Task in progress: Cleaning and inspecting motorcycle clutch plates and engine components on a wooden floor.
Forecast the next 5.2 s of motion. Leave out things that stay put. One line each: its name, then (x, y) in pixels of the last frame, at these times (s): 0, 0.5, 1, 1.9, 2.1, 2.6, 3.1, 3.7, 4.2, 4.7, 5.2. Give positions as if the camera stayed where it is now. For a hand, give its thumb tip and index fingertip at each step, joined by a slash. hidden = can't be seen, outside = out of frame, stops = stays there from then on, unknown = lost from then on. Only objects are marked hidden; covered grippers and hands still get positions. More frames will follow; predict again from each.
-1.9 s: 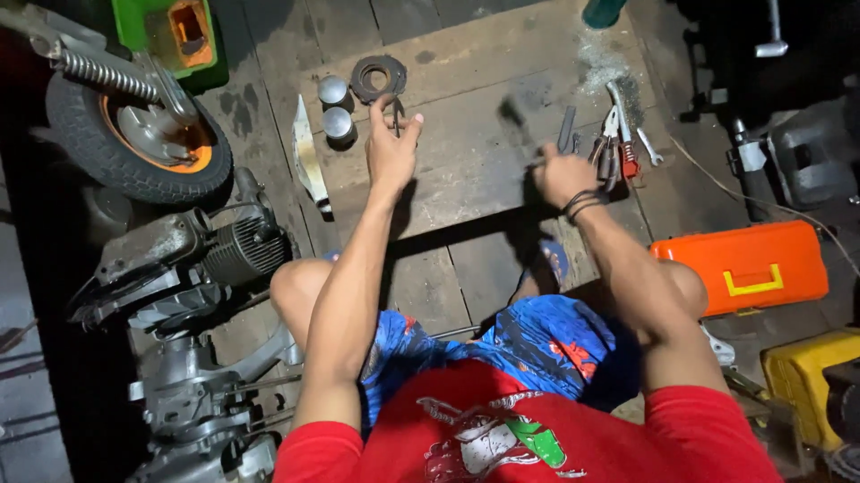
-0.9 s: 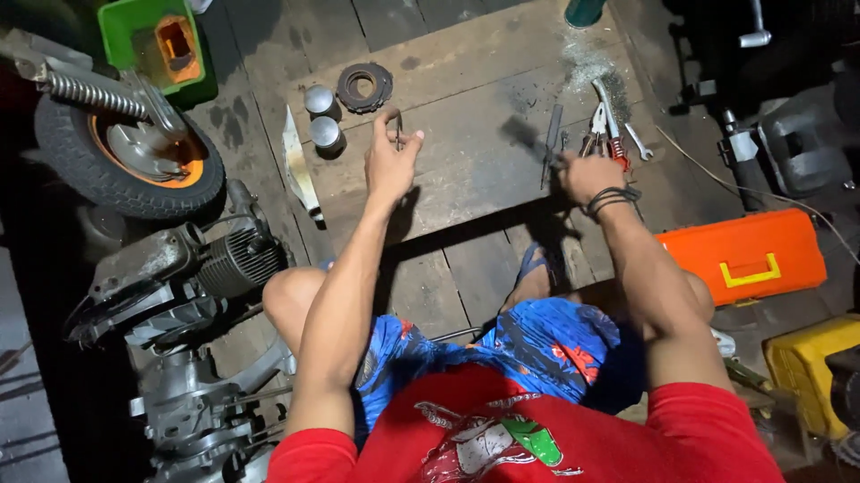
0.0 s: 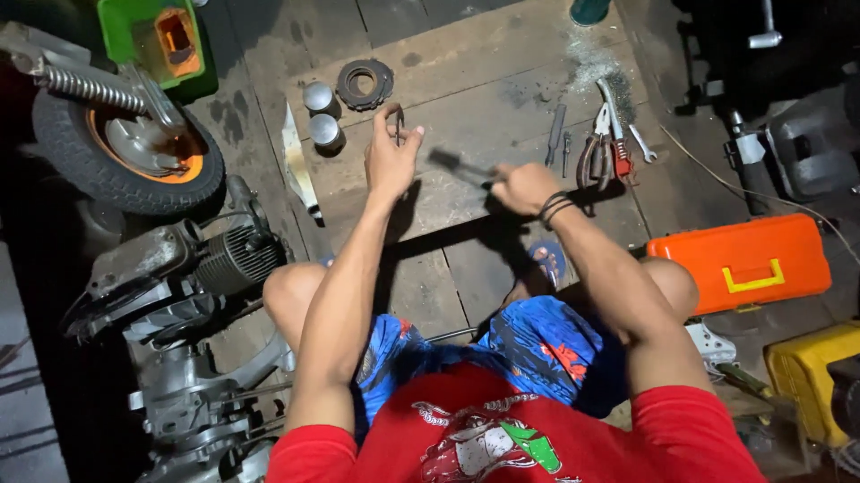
ring-shaped clutch plate: (398, 125) (387, 122) (385, 116) (358, 112) (361, 110) (373, 112) (412, 119) (429, 132) (434, 149) (410, 172) (411, 188)
dark wire brush: (464, 170) (524, 109) (547, 131) (558, 102) (477, 107) (556, 102) (569, 118) stops
black-handled screwdriver: (566, 152) (566, 152) (566, 152) (566, 152) (566, 152) hidden hidden (493, 134) (483, 136) (464, 134) (462, 150)
left hand: (418, 132)/(395, 107) (407, 129)/(383, 102) (405, 122)/(379, 96) (380, 113)/(343, 90) (382, 112)/(347, 89) (389, 113)/(361, 92) (383, 117)/(382, 96) (405, 128)/(405, 109) (420, 145)/(411, 129) (398, 169)/(394, 153) (401, 190)/(390, 179)
right hand: (497, 186)/(502, 175) (535, 143)/(537, 138) (572, 155)/(583, 159) (557, 135)/(570, 137) (494, 143)/(506, 132) (559, 139)/(573, 136) (582, 157)/(597, 150) (459, 125)/(464, 108) (461, 123)/(461, 134) (469, 140)/(461, 137) (458, 159)/(471, 160)

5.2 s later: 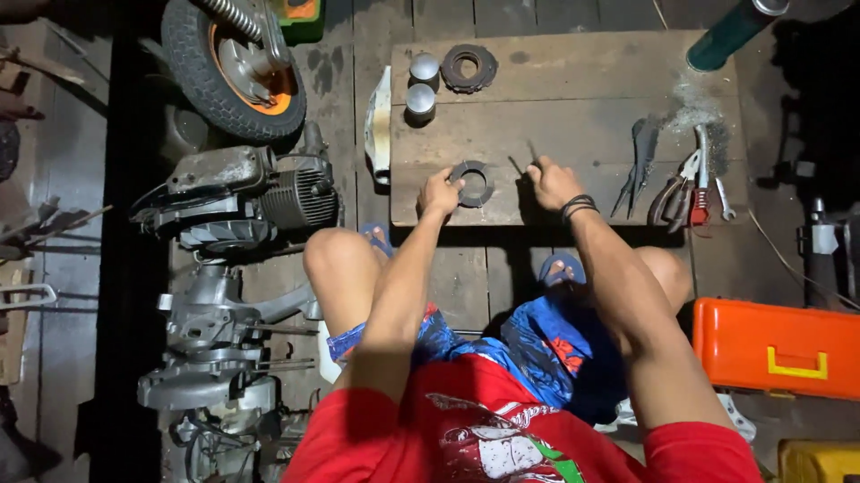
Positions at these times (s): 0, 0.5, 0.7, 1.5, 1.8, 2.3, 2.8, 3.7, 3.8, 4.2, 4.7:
black-handled screwdriver: (536, 160) (505, 182) (505, 180) (499, 174) (503, 166) (535, 186) (461, 125) (402, 111) (400, 104) (392, 69) (311, 171)
white scooter handlebar cover: (379, 125) (379, 125) (379, 125) (379, 125) (379, 125) (379, 125) (378, 103) (323, 76) (317, 63) (253, 42) (142, 151)
left hand: (464, 182)/(455, 169) (482, 191)/(461, 158) (480, 193)/(460, 160) (477, 197)/(463, 162) (477, 198)/(465, 164) (411, 170)/(391, 168) (390, 131)/(377, 127) (352, 90)/(338, 93) (351, 83)/(336, 78) (297, 99)/(283, 64) (222, 206)/(208, 183)
right hand: (528, 168)/(538, 173) (509, 198)/(510, 183) (509, 197)/(507, 180) (510, 198)/(515, 195) (506, 184)/(521, 174) (536, 199)/(552, 192) (461, 143)/(469, 135) (408, 133)/(415, 121) (405, 123)/(411, 112) (399, 92)/(407, 82) (313, 174)/(310, 170)

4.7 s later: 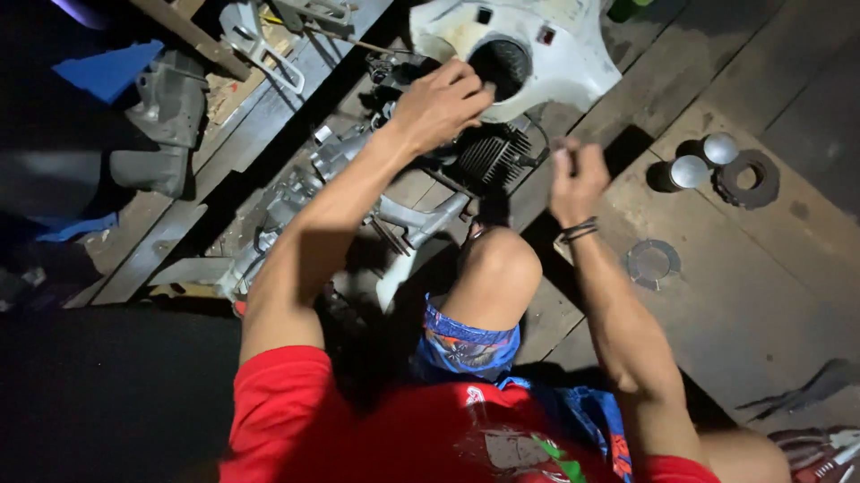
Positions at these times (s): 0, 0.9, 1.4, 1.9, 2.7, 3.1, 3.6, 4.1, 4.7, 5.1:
black-handled screwdriver: (570, 154) hidden hidden hidden (526, 113) (481, 81) (522, 88) (574, 120) outside outside
white scooter handlebar cover: (517, 51) (447, 51) (447, 85) (455, 98) stops
long black plastic trim piece: hidden (512, 134) (598, 106) (513, 89) (491, 79) (450, 51) (288, 26) hidden hidden hidden
low wooden table: (739, 288) (739, 288) (739, 288) (739, 288) (739, 288) (739, 288) (739, 288) (739, 288) (739, 288) (753, 312)
left hand: (474, 118)/(488, 94) (418, 128)/(418, 109) (433, 149)/(422, 137) (440, 165)/(440, 152) (472, 128)/(466, 119) (439, 85)/(444, 78) (284, 30)/(289, 28) (286, 41)/(280, 24) (610, 162)/(607, 157) (571, 185)/(556, 181)
right hand: (560, 153)/(560, 148) (524, 163)/(538, 156) (596, 147)/(618, 152) (520, 128)/(540, 132) (504, 118)/(511, 123) (460, 99)/(462, 97) (499, 105)/(500, 95) (560, 130)/(563, 136) outside outside

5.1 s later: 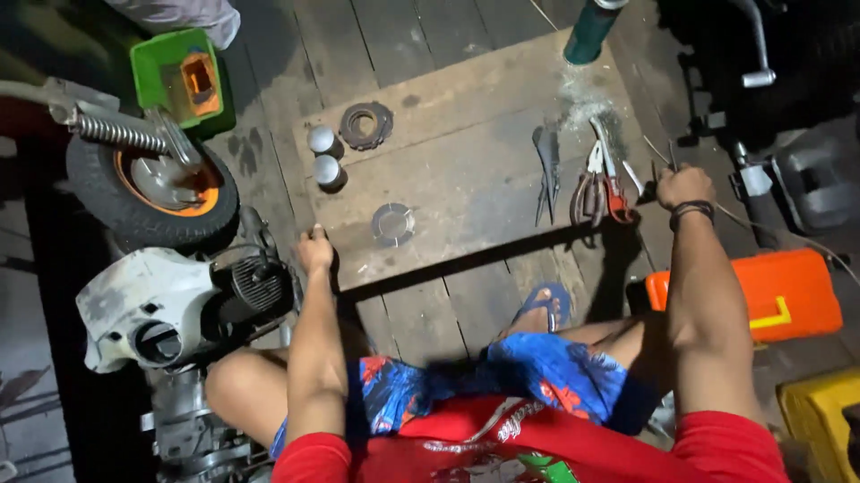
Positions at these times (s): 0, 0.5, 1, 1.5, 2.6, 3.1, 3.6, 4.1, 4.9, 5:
ring-shaped clutch plate: (394, 224) (394, 224) (394, 224) (394, 224) (394, 224) (371, 308) (367, 297) (393, 238) (399, 225) (400, 228)
black-handled screwdriver: (673, 161) (664, 170) (656, 188) (638, 211) (496, 212) (448, 261) (433, 252) (443, 230) stops
low wooden table: (473, 158) (471, 166) (469, 182) (458, 209) stops
left hand: (317, 226)/(312, 232) (309, 228)/(322, 243) (309, 240)/(323, 258) (304, 269)/(315, 282) (377, 283)/(367, 257) (375, 290)/(383, 278) (381, 283)/(373, 275) (389, 232)/(386, 223) (417, 246)/(392, 216) (416, 248)/(397, 215)
right hand: (666, 172)/(675, 176) (656, 183)/(660, 170) (648, 198)/(657, 195) (630, 219)/(632, 224) (510, 236)/(491, 212) (450, 277)/(441, 255) (447, 268)/(435, 244) (450, 243)/(449, 231) stops

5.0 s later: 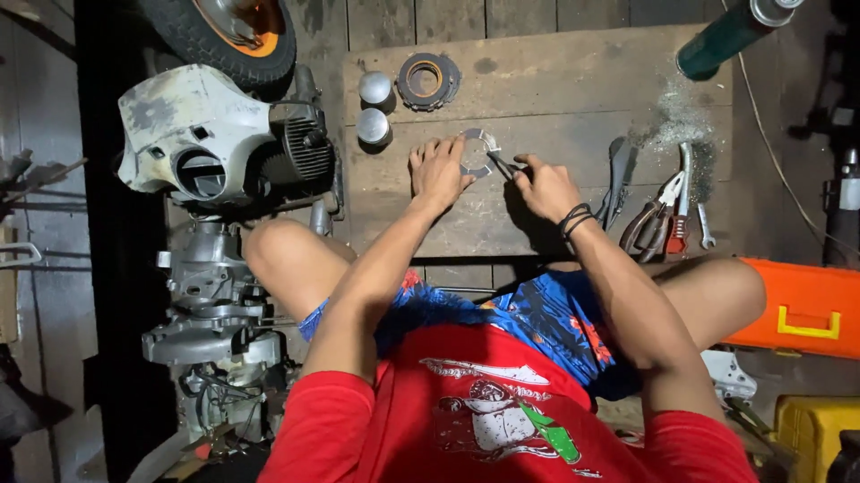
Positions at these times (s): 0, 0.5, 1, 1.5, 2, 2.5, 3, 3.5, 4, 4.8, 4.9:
ring-shaped clutch plate: (472, 153) (483, 154) (486, 162) (487, 162) (487, 158) (484, 149) stops
left hand: (472, 178)/(461, 135) (476, 180)/(460, 141) (471, 183)/(469, 143) (483, 190)/(471, 141) (483, 192)/(477, 142) (478, 181)/(472, 137) stops
right hand: (519, 177)/(518, 160) (525, 180)/(520, 162) (535, 182)/(530, 176) (530, 188)/(529, 174) (532, 192)/(536, 170) (528, 198)/(522, 174) (524, 205)/(519, 174) (520, 201)/(516, 168) (514, 197)/(513, 164) (517, 184)/(506, 154) (525, 184)/(514, 170)

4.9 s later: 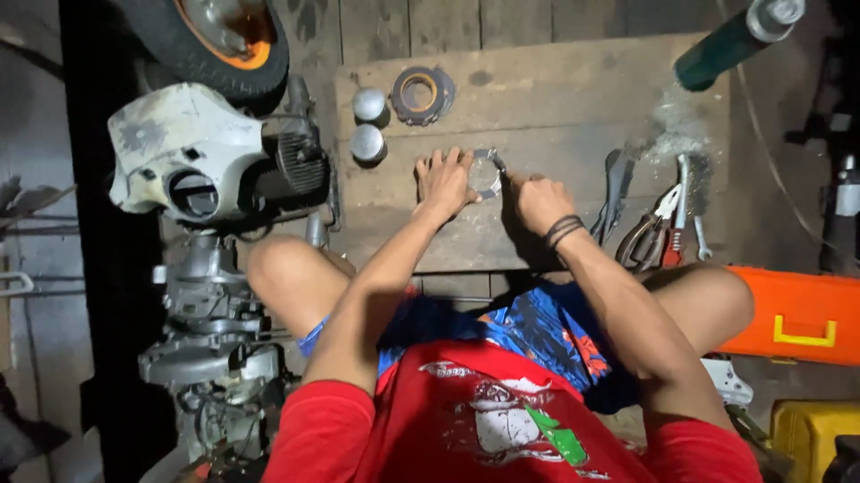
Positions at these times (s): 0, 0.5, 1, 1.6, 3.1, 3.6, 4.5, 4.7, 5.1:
dark wire brush: (621, 185) (621, 185) (621, 185) (621, 185) (621, 185) (621, 185) (620, 173) (627, 190) (640, 195)
black-handled screwdriver: (503, 168) (503, 167) (511, 176) (507, 172) (508, 178) (512, 181) (571, 206) stops
right hand: (525, 198)/(512, 182) (526, 195)/(508, 172) (534, 204)/(518, 186) (528, 203)/(513, 180) (533, 211)/(518, 184) (536, 213)/(518, 186) (611, 188)/(624, 186) (620, 210)/(642, 205) (631, 209)/(653, 208)

